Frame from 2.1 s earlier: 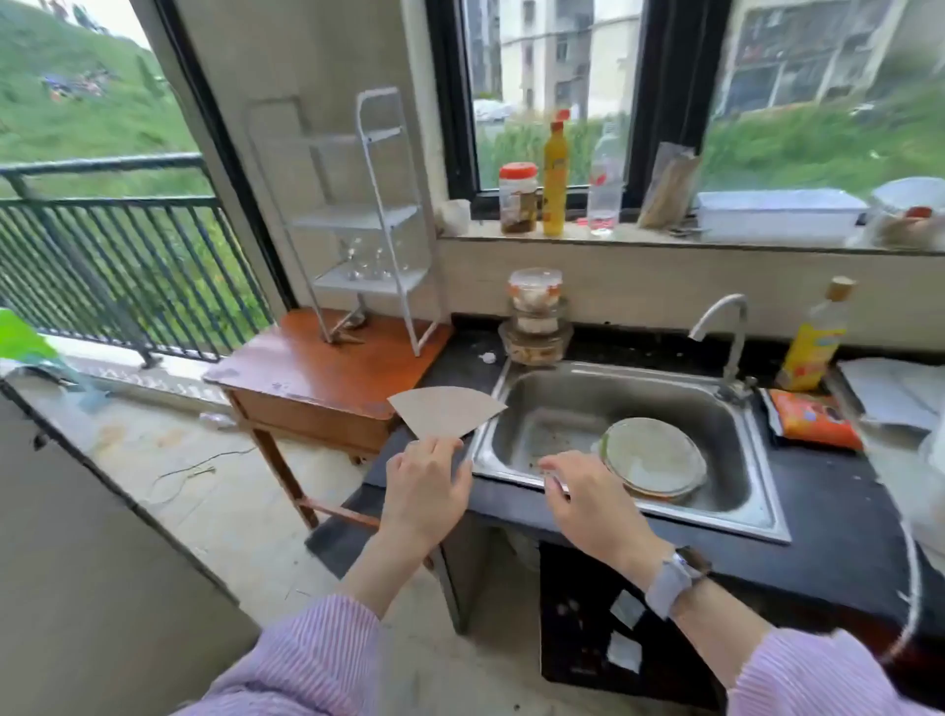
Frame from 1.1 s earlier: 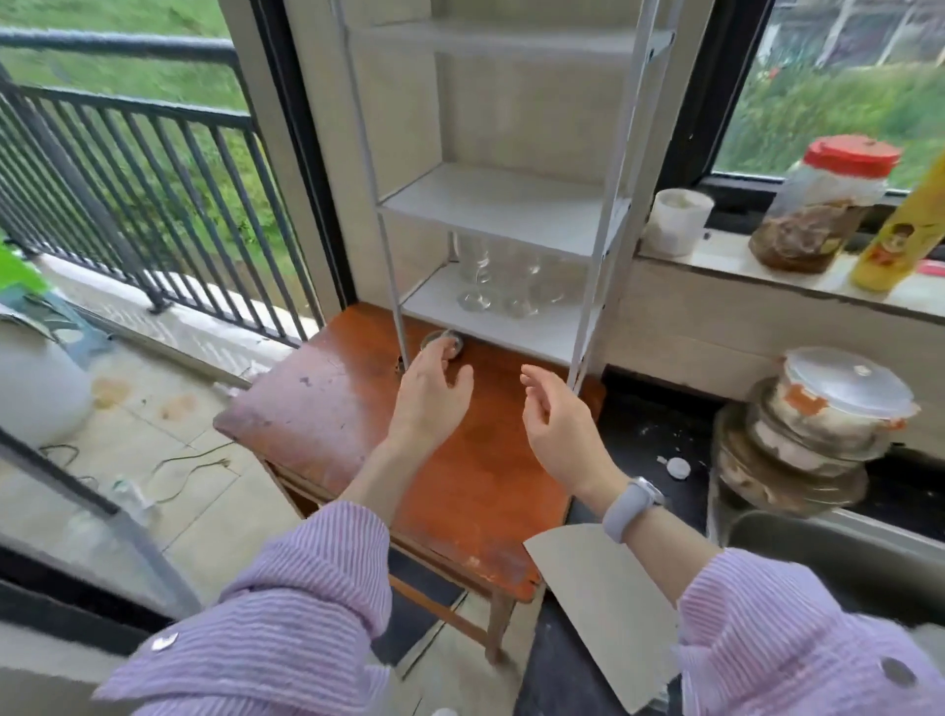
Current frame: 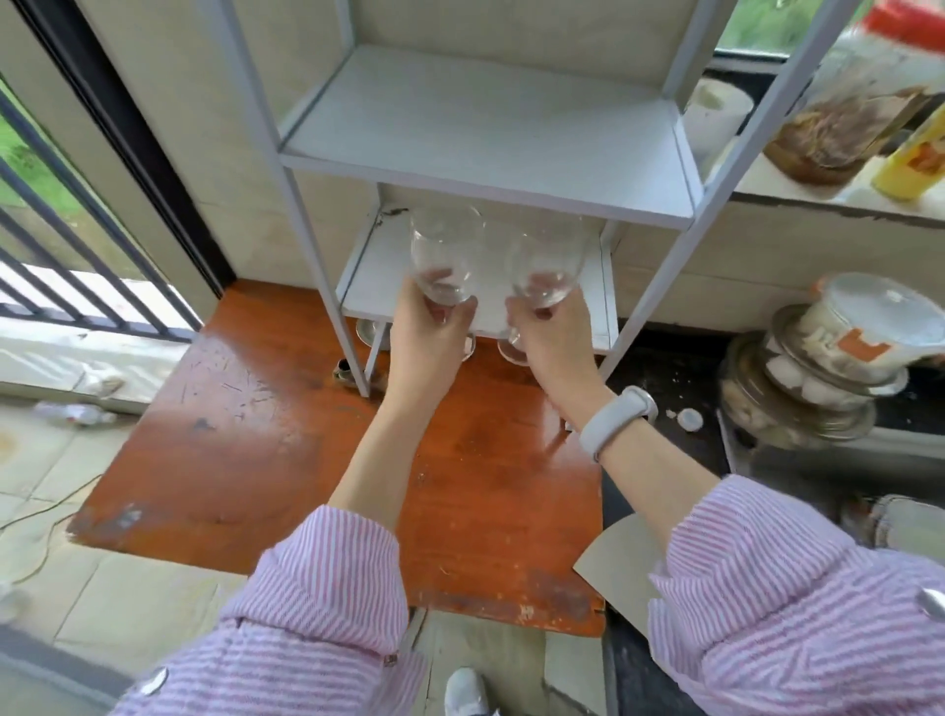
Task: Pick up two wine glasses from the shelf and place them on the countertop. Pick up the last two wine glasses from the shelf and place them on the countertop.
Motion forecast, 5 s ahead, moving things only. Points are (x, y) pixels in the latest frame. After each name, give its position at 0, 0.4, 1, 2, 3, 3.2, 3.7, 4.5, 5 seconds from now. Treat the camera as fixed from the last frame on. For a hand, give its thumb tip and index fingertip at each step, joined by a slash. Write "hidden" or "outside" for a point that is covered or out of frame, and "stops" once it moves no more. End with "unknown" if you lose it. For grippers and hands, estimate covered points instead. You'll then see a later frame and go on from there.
clear wine glass: (446, 269) (545, 453) outside hidden hidden hidden hidden hidden hidden
clear wine glass: (542, 276) (695, 494) outside hidden hidden hidden hidden hidden hidden
left hand: (472, 297)/(455, 270) (590, 484)/(584, 470) outside unknown
right hand: (508, 296)/(520, 280) (640, 513)/(665, 503) outside unknown

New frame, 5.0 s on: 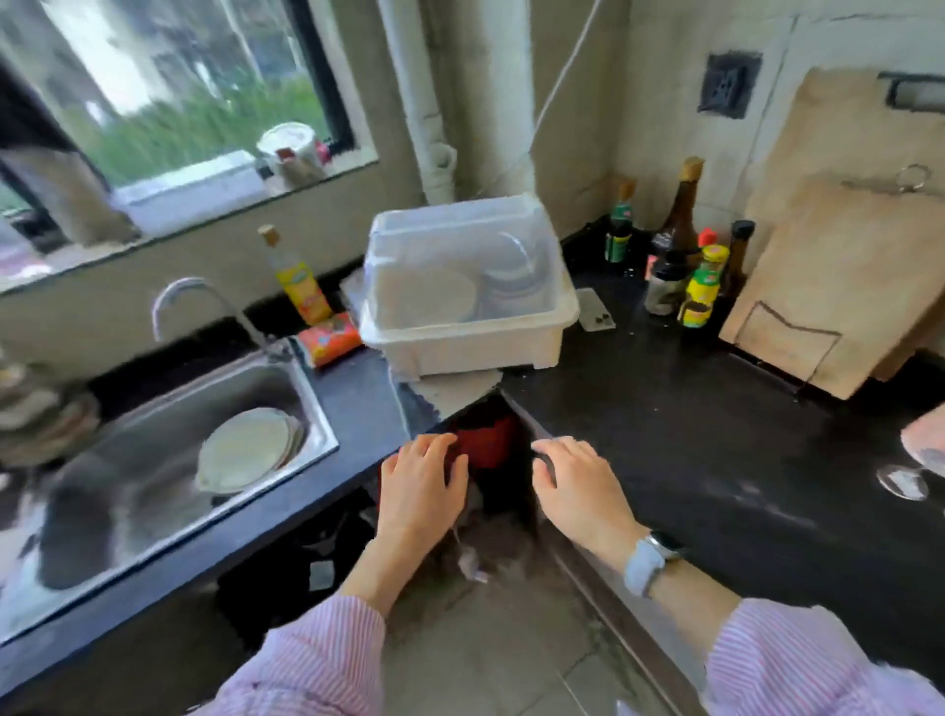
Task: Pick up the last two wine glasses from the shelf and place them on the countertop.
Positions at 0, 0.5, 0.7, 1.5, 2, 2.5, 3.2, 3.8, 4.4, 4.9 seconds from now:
clear wine glass: hidden outside outside outside outside outside outside outside (144, 604) (629, 553)
left hand: (450, 459)/(442, 438) outside outside outside outside outside outside outside (114, 661)/(123, 634) (618, 596)/(620, 568)
right hand: (524, 461)/(519, 442) outside outside outside outside outside outside outside outside outside

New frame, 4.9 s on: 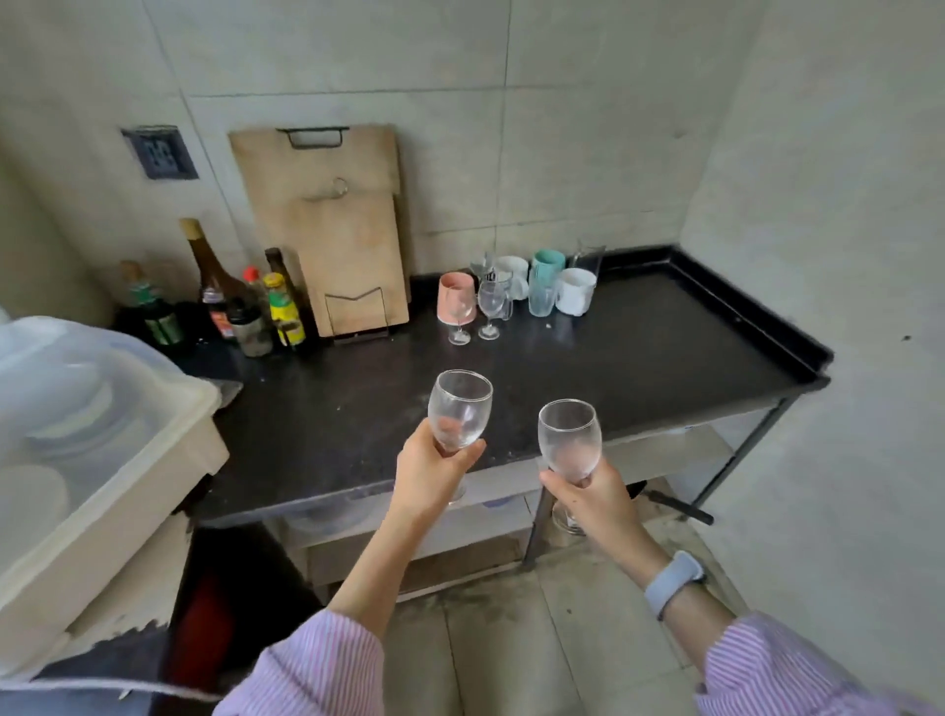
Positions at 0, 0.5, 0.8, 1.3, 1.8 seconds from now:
clear wine glass: (459, 419) (512, 334) (523, 315) (526, 308) (525, 302)
clear wine glass: (570, 449) (581, 354) (571, 328) (560, 315) (565, 306)
left hand: (477, 440)/(463, 431) (528, 349)/(513, 338) (537, 328)/(524, 320) (539, 318)/(522, 313) (537, 312)/(523, 309)
right hand: (541, 473)/(557, 472) (562, 366)/(572, 360) (556, 337)/(563, 333) (545, 320)/(554, 316) (553, 312)/(558, 312)

